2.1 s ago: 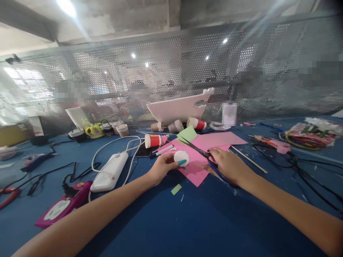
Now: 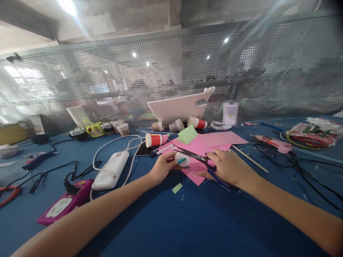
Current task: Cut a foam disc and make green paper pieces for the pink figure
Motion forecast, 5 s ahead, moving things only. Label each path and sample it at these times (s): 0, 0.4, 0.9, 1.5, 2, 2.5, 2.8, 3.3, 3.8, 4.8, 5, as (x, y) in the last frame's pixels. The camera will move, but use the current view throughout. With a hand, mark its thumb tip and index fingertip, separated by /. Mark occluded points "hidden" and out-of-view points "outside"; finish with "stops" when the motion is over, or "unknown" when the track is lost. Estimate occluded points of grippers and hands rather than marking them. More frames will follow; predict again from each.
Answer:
purple-handled scissors: (203, 159) (205, 156) (204, 160) (207, 154) (203, 157) (204, 158) (204, 159) (205, 160) (205, 158) (215, 149) (214, 151)
left hand: (184, 162)/(183, 157) (184, 160)/(181, 156) (185, 161)/(181, 159) (183, 158)/(179, 153) (184, 160)/(182, 154) (185, 161)/(184, 161) (184, 161)/(184, 160) (184, 160)/(182, 159) (184, 160)/(183, 160) (182, 157)/(178, 148) (181, 156)/(178, 143)
right hand: (200, 168)/(209, 161) (202, 165)/(208, 155) (201, 169)/(209, 161) (201, 163)/(208, 155) (201, 165)/(208, 155) (200, 168)/(208, 157) (201, 168)/(210, 160) (202, 169)/(213, 163) (203, 169)/(211, 159) (206, 153)/(217, 156) (205, 153)/(217, 160)

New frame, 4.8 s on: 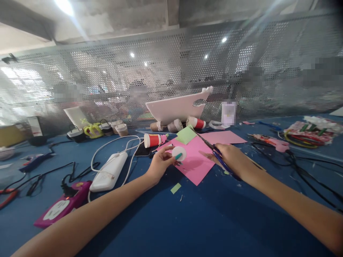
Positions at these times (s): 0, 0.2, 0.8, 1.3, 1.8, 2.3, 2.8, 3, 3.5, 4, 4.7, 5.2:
purple-handled scissors: (213, 148) (213, 151) (204, 158) (201, 158) (199, 160) (200, 160) (200, 160) (200, 160) (203, 155) (200, 158) stops
left hand: (180, 157)/(176, 148) (179, 157)/(176, 143) (178, 155)/(176, 146) (176, 155)/(173, 149) (175, 157)/(171, 147) (179, 161)/(174, 155) stops
right hand: (204, 153)/(215, 156) (203, 153)/(215, 160) (197, 164)/(209, 165) (195, 165)/(205, 163) (193, 167)/(204, 159) (194, 168)/(204, 157) (195, 169)/(205, 159) (196, 169)/(206, 160) (197, 164)/(207, 153) (197, 166)/(205, 155) (197, 166)/(204, 154) (196, 166)/(204, 156)

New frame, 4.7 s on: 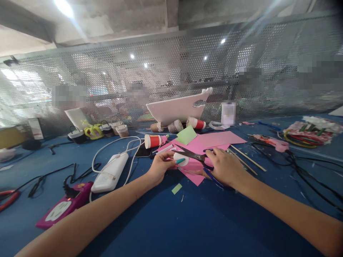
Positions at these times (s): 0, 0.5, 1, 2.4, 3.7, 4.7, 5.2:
purple-handled scissors: (201, 158) (201, 159) (203, 157) (210, 151) (203, 160) stops
left hand: (181, 162)/(177, 156) (181, 162)/(177, 156) (181, 162)/(177, 155) (181, 160)/(176, 147) (179, 159)/(175, 149) (180, 161)/(176, 155) (180, 161)/(175, 154)
right hand: (197, 166)/(205, 154) (197, 167)/(205, 157) (198, 165)/(206, 155) (202, 158)/(212, 159) (197, 167)/(207, 160) (197, 167)/(205, 158) (200, 170)/(206, 164)

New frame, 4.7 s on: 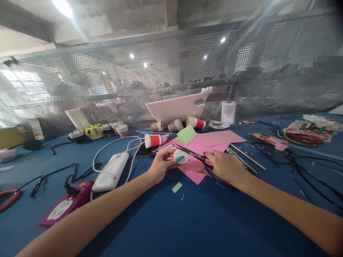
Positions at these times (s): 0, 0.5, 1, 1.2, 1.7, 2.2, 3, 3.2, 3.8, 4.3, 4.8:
purple-handled scissors: (202, 158) (202, 159) (202, 160) (202, 160) (205, 155) (203, 157) (207, 152) (206, 156) (202, 158) (209, 152) (216, 146)
white foam disc: (181, 156) (180, 156) (180, 158) (181, 158) (182, 157) (181, 157) (180, 154) (179, 153) (180, 155) (179, 153) (167, 145)
left hand: (180, 160)/(176, 154) (180, 160)/(175, 153) (180, 161)/(176, 153) (181, 161)/(175, 153) (180, 160)/(176, 152) (180, 160)/(175, 152) (179, 157)/(175, 147) (179, 157)/(176, 146) (180, 160)/(176, 150) (179, 157)/(175, 144) (169, 152)/(166, 139)
right hand: (197, 166)/(205, 157) (200, 169)/(206, 162) (198, 171)/(204, 162) (198, 170)/(205, 163) (201, 165)/(208, 158) (199, 167)/(207, 158) (202, 160)/(209, 154) (200, 162)/(207, 156) (197, 166)/(204, 159) (205, 157)/(216, 158) (217, 150)/(225, 149)

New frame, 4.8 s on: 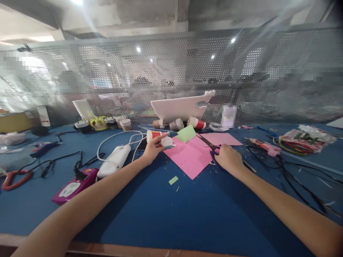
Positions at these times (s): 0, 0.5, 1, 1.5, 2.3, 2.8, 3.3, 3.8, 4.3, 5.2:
white foam disc: (167, 142) (169, 143) (180, 161) (179, 156) stops
pink paper figure with green top: (166, 135) (166, 135) (166, 135) (166, 135) (166, 135) (164, 134) (164, 134) (180, 141) (179, 143) (177, 142)
left hand: (169, 149)/(167, 136) (170, 150)/(169, 140) (177, 168)/(183, 155) (170, 151)/(170, 141) (150, 136)/(152, 126) (165, 133)/(166, 128) (168, 130)/(169, 129) (182, 138)/(181, 129) (181, 141)/(181, 132) (172, 130)/(179, 131)
right hand: (213, 151)/(221, 151) (215, 150)/(222, 148) (215, 150)/(219, 144) (206, 159)/(201, 160) (199, 168)/(195, 166) (198, 164)/(194, 159) (200, 160)/(197, 158) (207, 150)/(206, 144) (206, 152)/(205, 148) (203, 153)/(202, 150)

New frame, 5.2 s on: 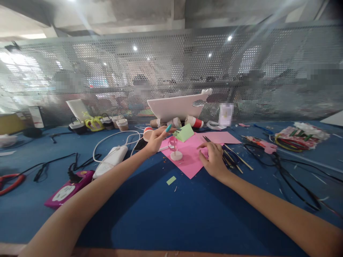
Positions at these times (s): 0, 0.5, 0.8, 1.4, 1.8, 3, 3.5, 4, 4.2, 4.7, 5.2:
pink paper figure with green top: (173, 142) (173, 142) (173, 142) (176, 141) (176, 141) (177, 141) (179, 139) (186, 140) (187, 141) (190, 142) (186, 142)
left hand: (169, 130)/(176, 131) (176, 135)/(175, 132) (176, 133)/(176, 130) (176, 132)/(179, 131) (174, 130)/(180, 131) (179, 152)/(181, 129) (183, 142)/(179, 129) (190, 149)/(187, 132) (192, 152)/(191, 138) (192, 154)/(193, 144) (192, 150)/(192, 149)
right hand: (201, 152)/(199, 150) (198, 154)/(198, 152) (197, 153)/(197, 152) (198, 154)/(197, 152) (198, 154)/(197, 153) (197, 155)/(196, 154) (188, 159)/(189, 149) (186, 159)/(185, 162) (187, 158)/(187, 162) (188, 156)/(188, 161) (186, 159)/(183, 165)

